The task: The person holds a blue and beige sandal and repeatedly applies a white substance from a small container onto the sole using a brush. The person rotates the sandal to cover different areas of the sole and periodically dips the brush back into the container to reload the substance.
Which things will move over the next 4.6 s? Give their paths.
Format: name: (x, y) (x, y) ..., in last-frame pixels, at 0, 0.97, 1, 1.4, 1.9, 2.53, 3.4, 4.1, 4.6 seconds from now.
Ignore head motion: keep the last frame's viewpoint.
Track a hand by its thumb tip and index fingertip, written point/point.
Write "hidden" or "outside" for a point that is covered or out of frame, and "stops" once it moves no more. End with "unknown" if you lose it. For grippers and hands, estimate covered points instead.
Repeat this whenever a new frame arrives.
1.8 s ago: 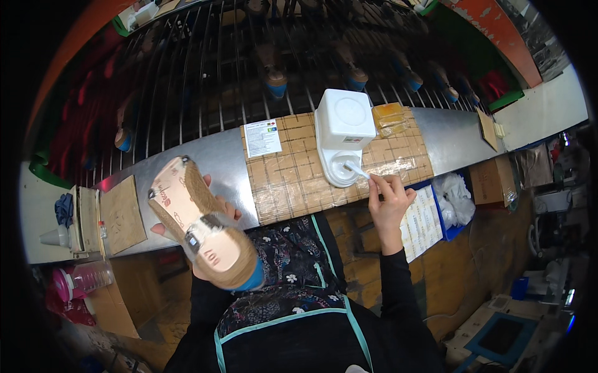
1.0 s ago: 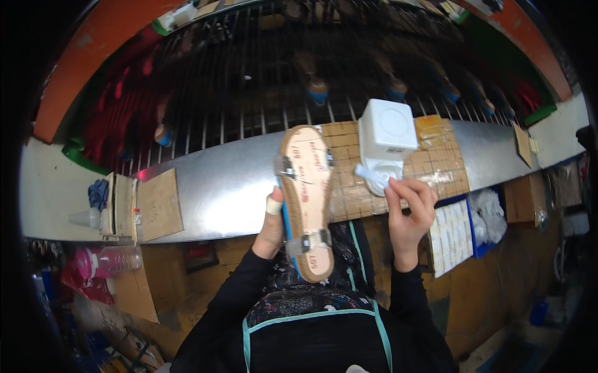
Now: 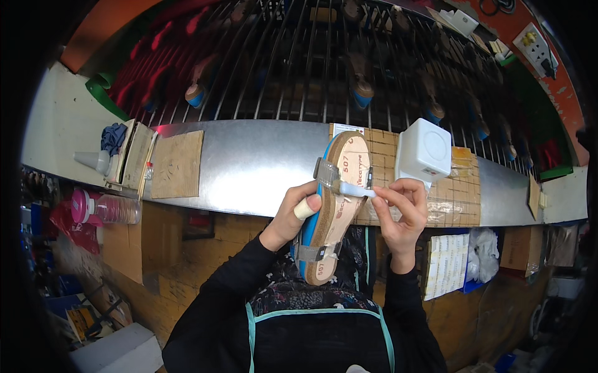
small white-handled brush: (363, 191) (366, 196) (366, 198) (362, 206) (357, 217) (349, 215) (359, 230) (349, 243) (350, 249)
blue and beige sandal: (334, 207) (335, 214) (335, 214) (335, 196) (334, 181) (311, 173) (309, 162) (347, 177) (347, 187)
left hand: (315, 197)/(336, 190) (317, 181)/(342, 190) (317, 179)/(342, 190) (316, 157)/(343, 166) (315, 140)/(338, 146) (278, 139)/(315, 134) (272, 121)/(310, 115) (328, 128)/(357, 135) (332, 138)/(366, 144)
right hand: (371, 200)/(374, 190) (373, 206)/(380, 195) (372, 208)/(378, 197) (370, 214)/(376, 206) (365, 223)/(371, 214) (359, 222)/(362, 213) (365, 235)/(374, 226) (359, 244)/(361, 239) (353, 246)/(359, 240)

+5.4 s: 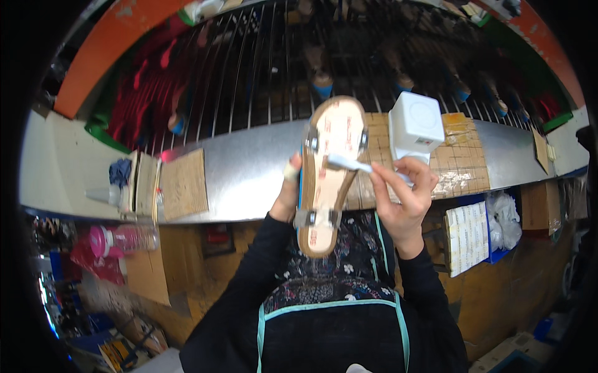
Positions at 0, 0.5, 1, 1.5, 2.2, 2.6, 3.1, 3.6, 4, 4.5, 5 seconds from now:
small white-handled brush: (363, 167) (343, 178) (360, 141) (326, 62) (330, 60) (426, 173) (425, 174) (425, 181) (397, 181) (362, 146) (365, 165)
blue and beige sandal: (330, 175) (270, 145) (234, 96) (222, 97) stops
blue and beige sandal: (320, 76) (320, 76) (320, 76) (316, 74) (309, 93) (327, 208) (279, 196) (293, 199) (341, 191) (322, 203) (320, 204)
left hand: (292, 150)/(330, 146) (244, 130)/(284, 123) (210, 110)/(225, 105) (233, 121)/(232, 123) (263, 108)/(281, 102) (314, 234)/(326, 184) (292, 227)/(249, 163) (280, 209)/(283, 167) (345, 186)/(325, 166) (335, 195)/(322, 187) (332, 191)/(322, 183)
right hand: (371, 178)/(376, 164) (348, 186)/(348, 178) (366, 152)/(360, 153) (308, 70)/(326, 71) (312, 95)/(329, 81) (434, 177)/(427, 177) (429, 178)/(433, 177) (432, 184)/(426, 191) (399, 190)/(408, 177) (369, 159)/(372, 146) (371, 171)/(371, 158)

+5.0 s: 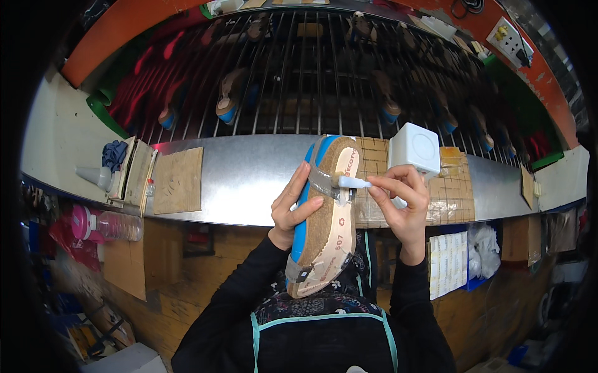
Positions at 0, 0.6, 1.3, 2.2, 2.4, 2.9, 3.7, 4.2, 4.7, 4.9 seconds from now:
small white-handled brush: (364, 185) (372, 181) (356, 189) (353, 224) (354, 228) (355, 228) (349, 217) (356, 218) (369, 229) (363, 233)
blue and beige sandal: (323, 216) (327, 210) (320, 207) (325, 188) (326, 186) (318, 185) (311, 180) (314, 178) (324, 176) (329, 179)
left hand: (329, 207)/(322, 198) (329, 207)/(316, 185) (321, 196)/(314, 188) (327, 175)/(318, 157) (328, 171)/(319, 151) (322, 177)/(311, 153) (315, 172)/(303, 149) (321, 171)/(304, 144) (326, 161)/(310, 133) (338, 166)/(319, 134)
right hand: (370, 191)/(371, 179) (376, 189)/(378, 177) (364, 197)/(369, 186) (352, 229)/(359, 219) (358, 229)/(362, 222) (361, 232)/(362, 222) (356, 224)/(358, 214) (359, 230)/(366, 218) (368, 235)/(377, 227) (364, 238)/(372, 229)

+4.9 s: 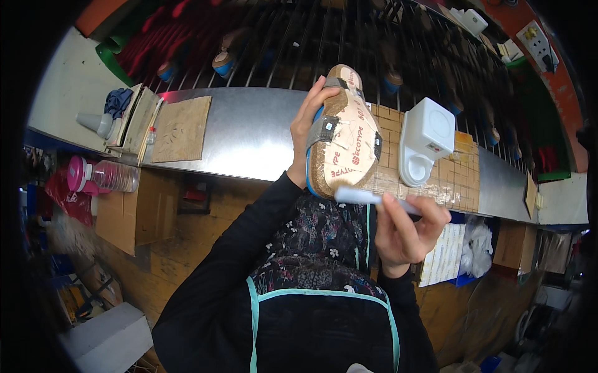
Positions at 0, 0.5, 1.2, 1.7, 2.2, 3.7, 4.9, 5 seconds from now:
small white-handled brush: (372, 198) (360, 216) (366, 201) (427, 184) (423, 186) (372, 163) (368, 186) (367, 191)
blue and beige sandal: (344, 135) (338, 141) (335, 153) (296, 147) (279, 166) (342, 176) (348, 144) (349, 145)
left hand: (353, 126)/(338, 89) (362, 143)/(350, 93) (353, 167)/(353, 108) (246, 150)/(275, 112) (248, 133)/(305, 131) (333, 157)/(347, 156) (334, 107)/(356, 120) (334, 107)/(358, 121)
right hand: (372, 204)/(384, 193) (372, 210)/(378, 202) (365, 207)/(378, 199) (430, 193)/(432, 191) (431, 186)/(429, 192) (375, 170)/(380, 159) (372, 192)/(377, 181) (374, 193)/(377, 182)

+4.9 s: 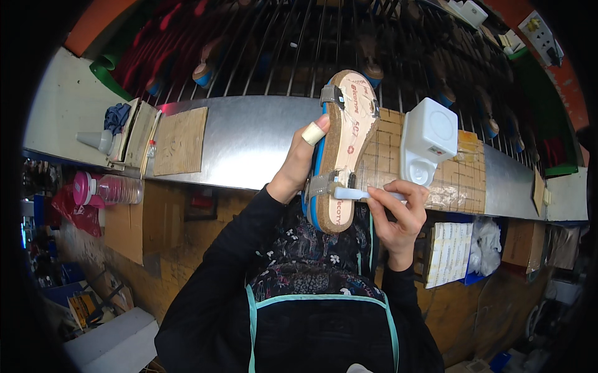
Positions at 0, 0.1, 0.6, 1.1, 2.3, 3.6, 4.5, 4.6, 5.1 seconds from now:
small white-handled brush: (363, 194) (362, 199) (354, 199) (350, 211) (348, 239) (342, 218) (372, 163) (386, 170) (386, 128)
blue and beige sandal: (341, 151) (342, 153) (320, 147) (313, 139) (356, 167) (333, 139) (293, 116) (283, 89) (267, 56)
left hand: (323, 114)/(350, 125) (323, 115)/(351, 126) (293, 116)/(324, 117) (288, 118)/(312, 111) (343, 115)/(373, 125) (304, 98)/(340, 99) (269, 94)/(309, 98) (260, 82)/(295, 86) (232, 74)/(248, 74)
right hand: (367, 200)/(371, 189) (369, 201)/(371, 190) (361, 206)/(364, 196) (353, 216)/(359, 206) (357, 232)/(358, 226) (351, 221)/(353, 212) (376, 172)/(380, 165) (386, 178)/(389, 171) (389, 138)/(384, 139)

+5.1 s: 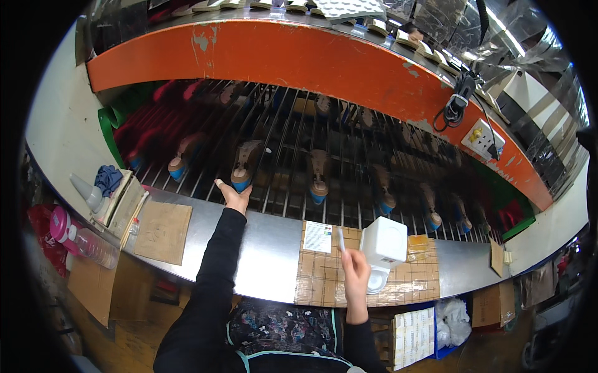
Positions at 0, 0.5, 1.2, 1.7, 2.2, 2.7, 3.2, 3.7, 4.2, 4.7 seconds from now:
small white-handled brush: (342, 242) (331, 166) (357, 209) (391, 288) (383, 286) (386, 277) (354, 258) (359, 233) (355, 241) (354, 253)
blue and beige sandal: (319, 179) (318, 177) (316, 230) (298, 292) (269, 287) (316, 300) (327, 282) (325, 265) (328, 258) (325, 251)
left hand: (213, 177)/(225, 179) (273, 201)/(291, 199) (285, 227)/(302, 219) (288, 323)/(278, 254) (286, 313)/(248, 245) (313, 290)/(306, 264) (320, 275)/(316, 265) (320, 262)/(318, 256) (322, 257)/(320, 248) (322, 254)/(313, 241)
right hand: (344, 251)/(340, 252) (316, 167)/(329, 172) (337, 240)/(350, 230) (394, 293)/(396, 294) (389, 288)/(391, 291) (390, 284)/(393, 283) (356, 264)/(361, 258) (361, 241)/(368, 231) (360, 247)/(364, 238) (360, 258)/(361, 249)

